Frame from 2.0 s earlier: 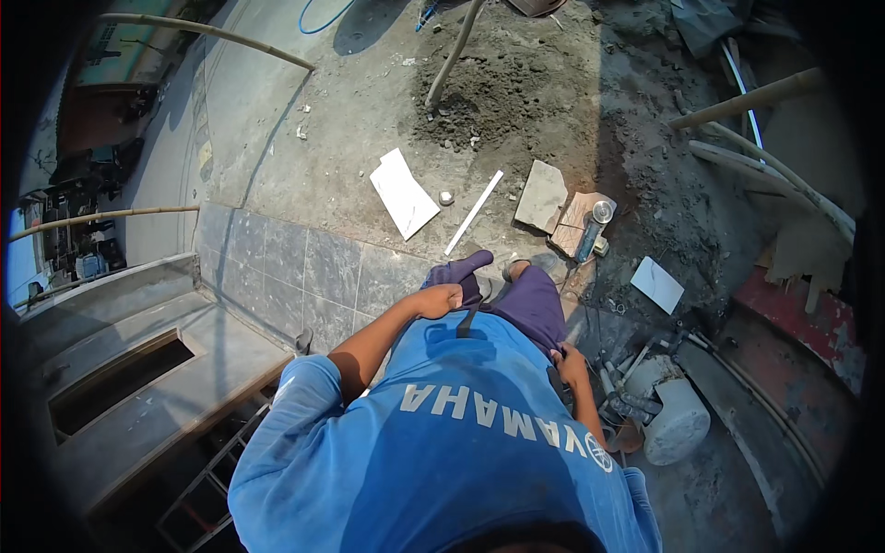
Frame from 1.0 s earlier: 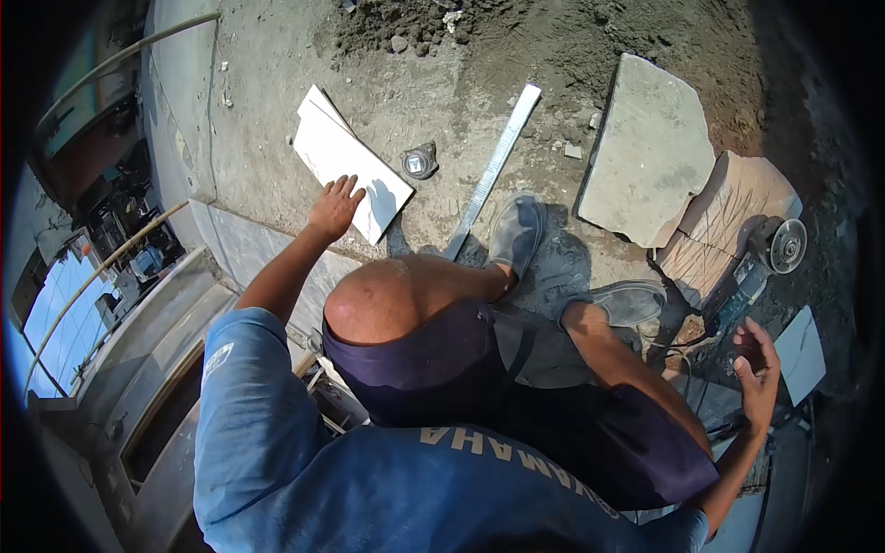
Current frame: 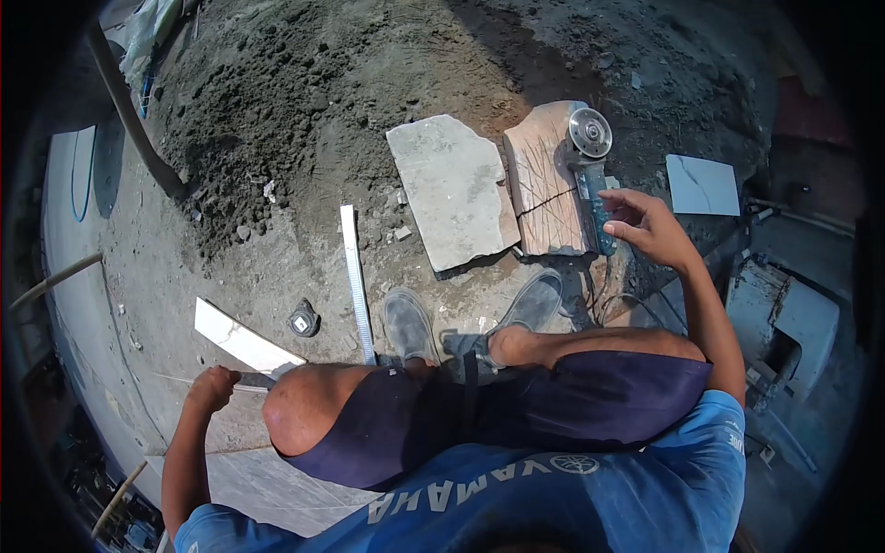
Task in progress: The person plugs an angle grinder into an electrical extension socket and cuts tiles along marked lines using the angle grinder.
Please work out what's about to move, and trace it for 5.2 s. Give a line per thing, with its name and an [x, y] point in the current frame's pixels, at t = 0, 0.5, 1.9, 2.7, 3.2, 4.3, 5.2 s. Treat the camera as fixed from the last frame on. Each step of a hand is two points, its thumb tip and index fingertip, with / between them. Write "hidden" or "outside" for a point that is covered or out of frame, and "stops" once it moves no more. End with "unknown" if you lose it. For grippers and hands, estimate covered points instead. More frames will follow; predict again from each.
large white marble-patterned tile: [214, 384] [331, 182] [511, 190] [553, 185] [554, 184] [556, 192] [556, 192]
blue angle grinder: [592, 187] [592, 187] [630, 189] [769, 366] [703, 225] [610, 85] [526, 20]
cream extension socket: [611, 184] [611, 184] [611, 184] [611, 184] [611, 184] [680, 263] [608, 390]
left hand: [231, 388]/[230, 385] [276, 191]/[274, 164] [483, 162]/[483, 153] [529, 154]/[516, 154] [513, 169]/[497, 169] [628, 51]/[637, 63] outside/[636, 15]
right hand: [608, 229]/[603, 196] [555, 249]/[557, 226] [614, 230]/[636, 218] [738, 396]/[758, 393] [675, 255]/[691, 252] [696, 309]/[694, 310] [602, 391]/[618, 387]

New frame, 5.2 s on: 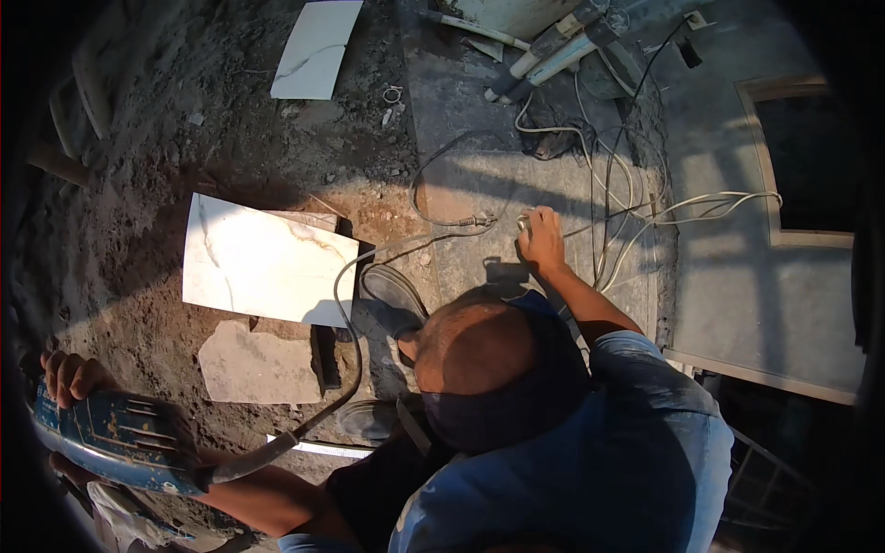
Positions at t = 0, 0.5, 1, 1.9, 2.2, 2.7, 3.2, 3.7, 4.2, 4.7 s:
blue angle grinder: [104, 435] [111, 473] [107, 490] [109, 494] [115, 497] [116, 499] [121, 506] [124, 512] [94, 463] [114, 508]
cream extension socket: [526, 224] [522, 212] [522, 212] [522, 212] [522, 212] [522, 212] [522, 212] [522, 212] [573, 213] [562, 231]
left hand: [84, 478]/[65, 364] [103, 497]/[78, 393] [102, 473]/[90, 385] [109, 473]/[99, 397] [114, 476]/[104, 404] [118, 479]/[108, 409] [116, 484]/[106, 415] [108, 488]/[97, 416] unknown
right hand: [524, 233]/[527, 211] [475, 227]/[463, 210] [538, 270]/[540, 265] [531, 218]/[534, 206] [534, 213]/[543, 209] [535, 219]/[539, 211] [545, 213]/[547, 203] [541, 214]/[542, 203] [589, 209]/[584, 203] [360, 214]/[376, 198]

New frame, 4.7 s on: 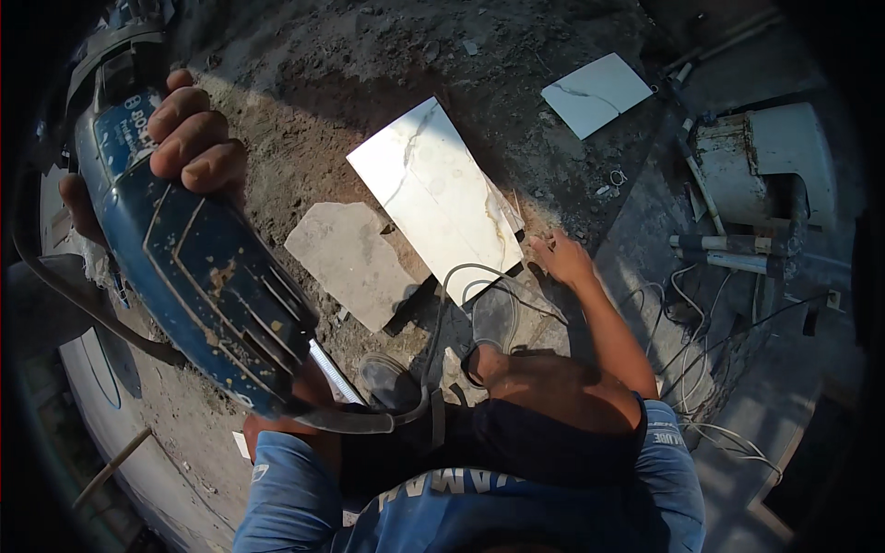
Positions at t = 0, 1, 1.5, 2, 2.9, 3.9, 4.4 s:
large white marble-patterned tile: [437, 196] [451, 198] [414, 212] [414, 212] [414, 212] [463, 201] [460, 190]
blue angle grinder: [173, 228] [172, 255] [225, 267] [326, 231] [569, 269] [653, 225] [661, 221]
left hand: [78, 180]/[177, 67] [110, 244]/[180, 167] [211, 243]/[226, 230] [325, 233]/[319, 195] [529, 267]/[586, 264] [484, 271]/[472, 277] [467, 257]/[452, 260]
right hand: [539, 241]/[555, 241] [522, 244]/[516, 247] [400, 237]/[402, 196] [389, 331]/[354, 260] [557, 362]/[541, 311] [625, 296]/[636, 257] [626, 285]/[644, 248]

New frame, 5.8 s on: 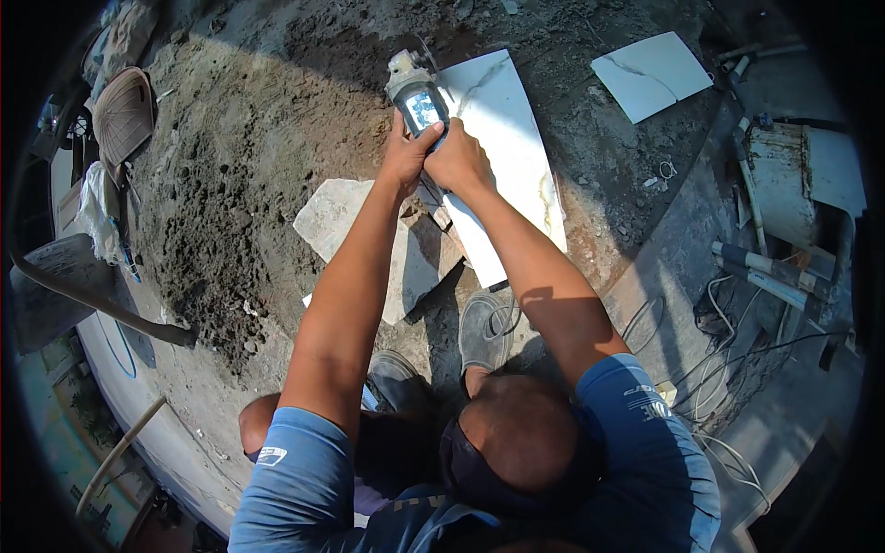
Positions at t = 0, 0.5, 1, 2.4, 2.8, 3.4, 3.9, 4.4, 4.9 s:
left hand: [442, 125]/[413, 100] [445, 130]/[412, 100] [446, 131]/[408, 101] [443, 127]/[418, 107] [443, 126]/[417, 106] [436, 209]/[433, 214] [482, 263]/[470, 265] [487, 267]/[485, 267] [488, 266]/[486, 266]

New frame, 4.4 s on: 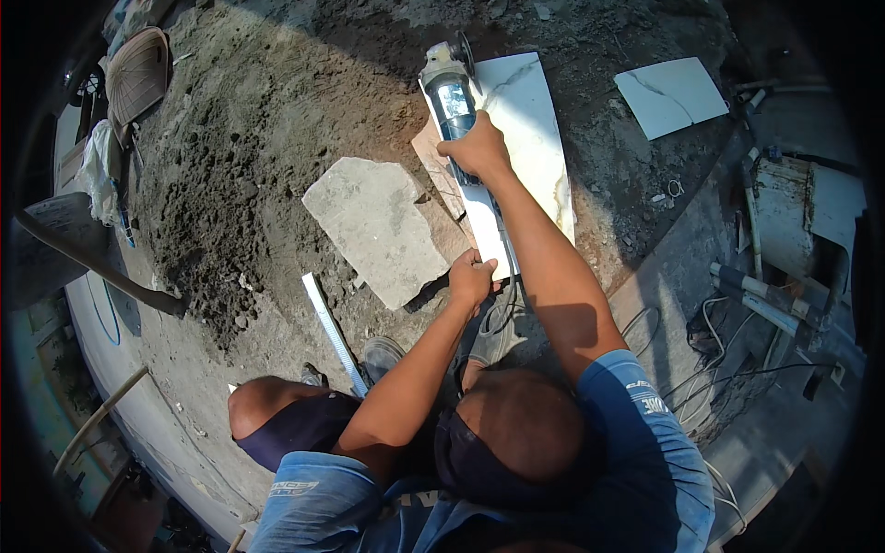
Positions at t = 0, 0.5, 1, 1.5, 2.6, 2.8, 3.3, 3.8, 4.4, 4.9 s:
blue angle grinder: [452, 102] [452, 102] [453, 100] [453, 105] [457, 114] [458, 115] [461, 121] [462, 126] [463, 131] [463, 136]

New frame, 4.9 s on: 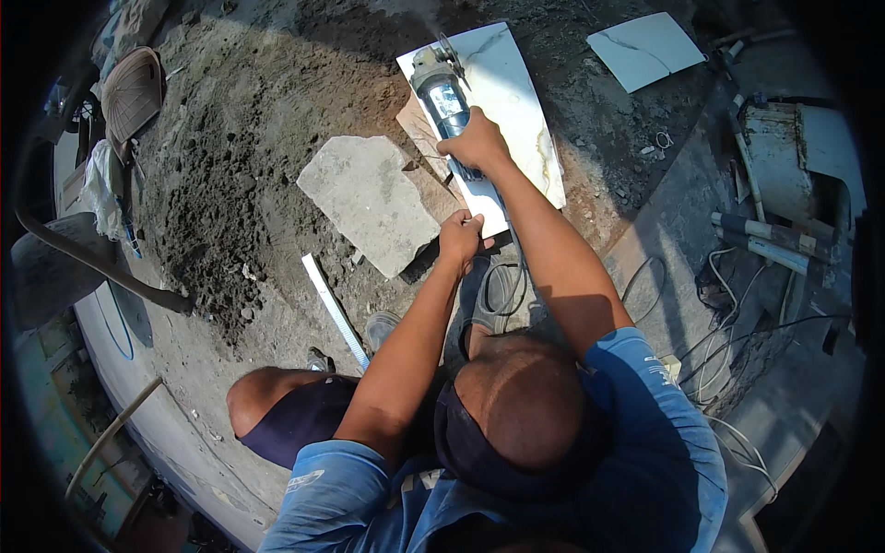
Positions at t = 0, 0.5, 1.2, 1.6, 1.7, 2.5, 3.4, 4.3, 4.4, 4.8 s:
blue angle grinder: [442, 104] [445, 110] [449, 116] [451, 119] [451, 121] [457, 131] [462, 141] [469, 151] [468, 153] [471, 158]
right hand: [442, 151]/[470, 124] [444, 156]/[471, 127] [447, 164]/[475, 134] [451, 167]/[478, 139] [452, 168]/[479, 140] [457, 179]/[484, 150] [461, 191]/[490, 161] [468, 203]/[496, 170] [468, 204]/[496, 172] [471, 212]/[500, 178]

